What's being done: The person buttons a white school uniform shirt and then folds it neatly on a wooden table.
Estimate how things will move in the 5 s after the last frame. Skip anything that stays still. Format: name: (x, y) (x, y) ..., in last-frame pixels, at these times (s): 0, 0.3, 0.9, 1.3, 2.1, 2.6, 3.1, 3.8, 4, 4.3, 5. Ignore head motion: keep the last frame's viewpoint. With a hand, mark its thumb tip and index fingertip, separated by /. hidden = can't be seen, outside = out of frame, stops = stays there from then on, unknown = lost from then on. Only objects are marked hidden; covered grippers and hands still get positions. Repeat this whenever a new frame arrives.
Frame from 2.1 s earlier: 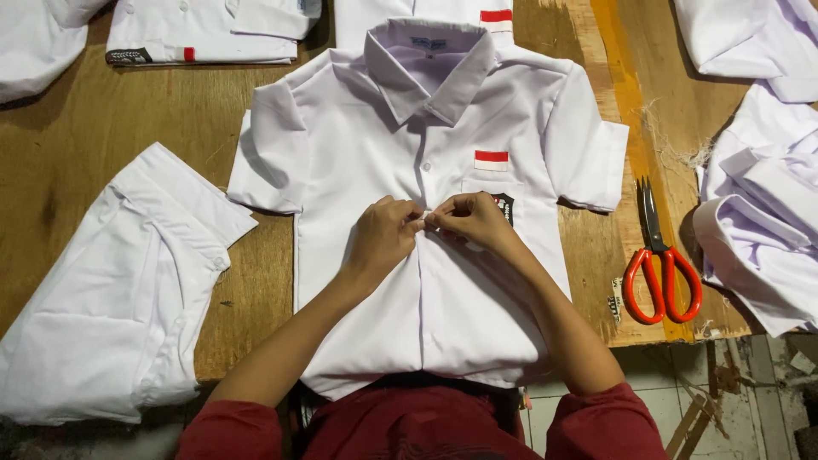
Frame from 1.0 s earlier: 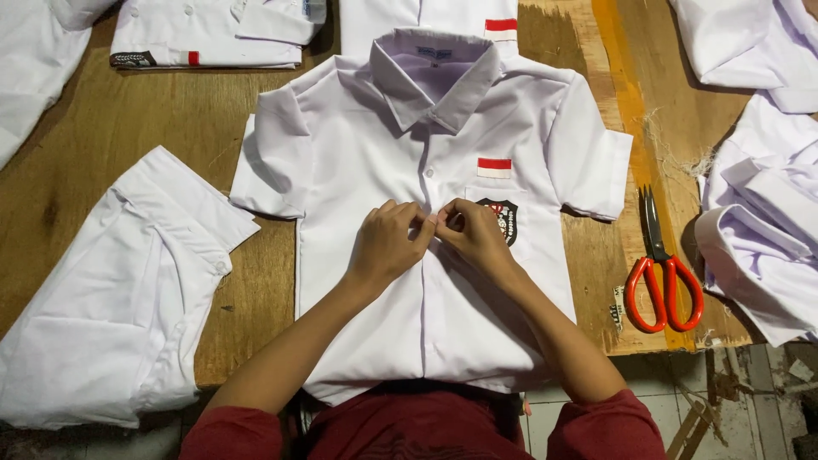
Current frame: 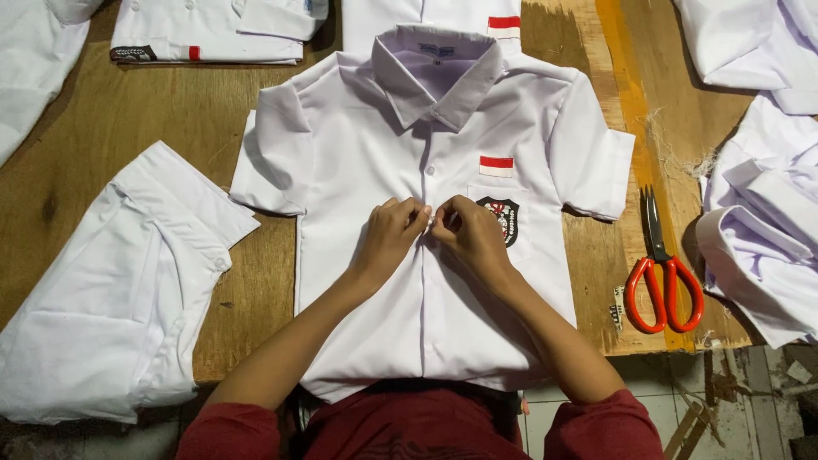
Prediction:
left hand: (429, 208)/(422, 226) (436, 221)/(427, 224) (432, 230)/(426, 226) (428, 230)/(425, 227) (433, 230)/(425, 234) (436, 215)/(423, 222) (435, 207)/(422, 219) (438, 215)/(425, 218) (433, 212)/(427, 219) (433, 210)/(426, 217) (432, 212)/(423, 198)

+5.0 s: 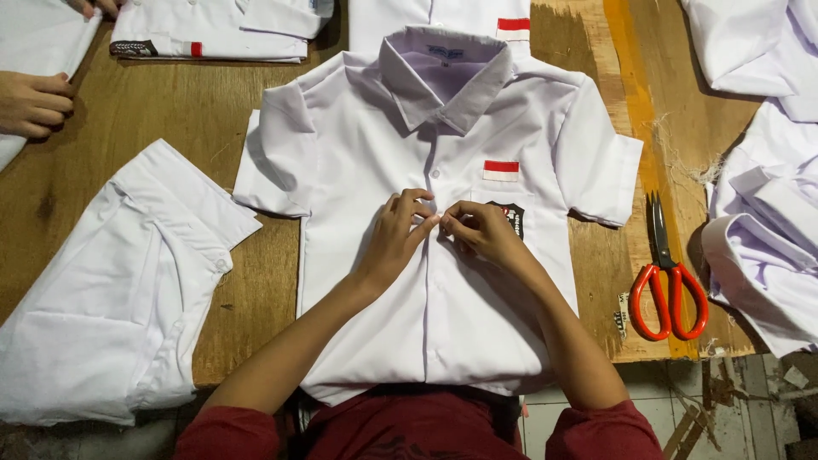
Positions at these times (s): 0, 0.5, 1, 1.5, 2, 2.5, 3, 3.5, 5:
left hand: (437, 217)/(429, 202) (440, 225)/(433, 227) (439, 229)/(437, 224) (436, 226)/(434, 220) (434, 211)/(428, 220) (437, 203)/(432, 221) (436, 215)/(433, 219) (433, 211)/(428, 200) (366, 287)/(373, 241)
right hand: (442, 224)/(443, 230) (443, 219)/(447, 225) (446, 219)/(448, 227) (446, 228)/(445, 234) (437, 227)/(440, 231) (440, 220)/(442, 229) (444, 221)/(443, 224) (445, 220)/(447, 216) (483, 271)/(474, 236)

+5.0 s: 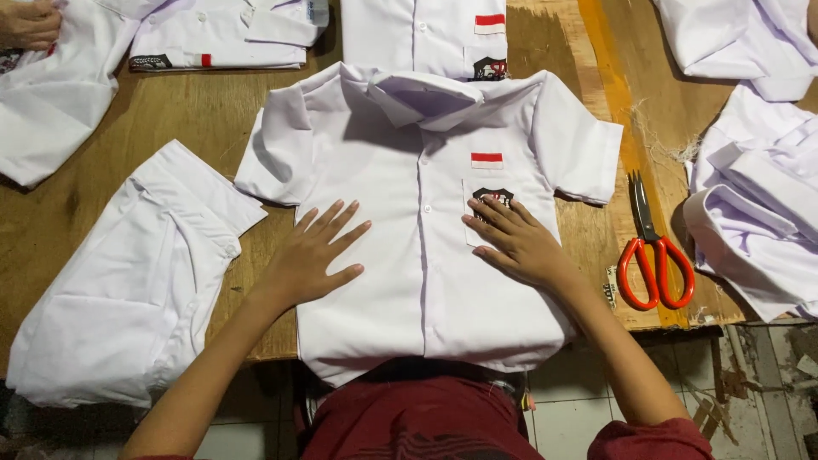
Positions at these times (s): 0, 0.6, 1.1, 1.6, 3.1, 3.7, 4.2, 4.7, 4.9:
left hand: (364, 267)/(369, 225) (368, 303)/(375, 264) (305, 262)/(298, 268) (305, 265)/(298, 265) (431, 175)/(448, 160) (419, 187)/(416, 177) (416, 276)/(416, 274) (429, 278)/(424, 274) (428, 277)/(425, 280)
right hand: (473, 250)/(463, 218) (505, 281)/(489, 259) (548, 247)/(563, 254) (547, 251)/(558, 254) (428, 327)/(411, 281) (443, 265)/(451, 269) (432, 269)/(440, 272) (437, 267)/(441, 273) (429, 269)/(441, 275)

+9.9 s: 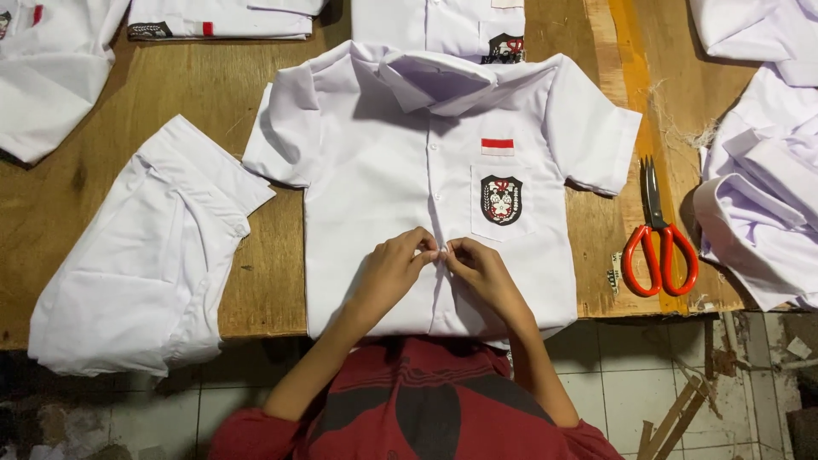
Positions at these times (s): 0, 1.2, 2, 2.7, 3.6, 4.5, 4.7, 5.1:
left hand: (434, 255)/(432, 252) (429, 253)/(428, 240) (428, 251)/(426, 238) (427, 249)/(425, 235) (434, 252)/(429, 234) (431, 265)/(428, 242) stops

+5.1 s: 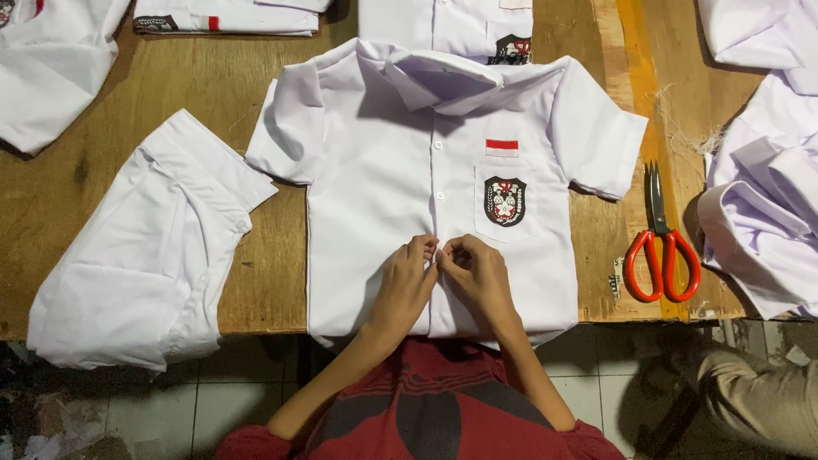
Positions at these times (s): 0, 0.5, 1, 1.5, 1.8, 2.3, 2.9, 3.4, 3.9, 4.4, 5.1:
left hand: (435, 266)/(436, 242) (433, 264)/(432, 250) (442, 245)/(435, 247) (439, 245)/(432, 249) (439, 247)/(432, 249) (437, 262)/(432, 254) (437, 256)/(435, 256) (437, 256)/(435, 258) (438, 243)/(427, 262) (439, 243)/(426, 261) (435, 261)/(434, 254)

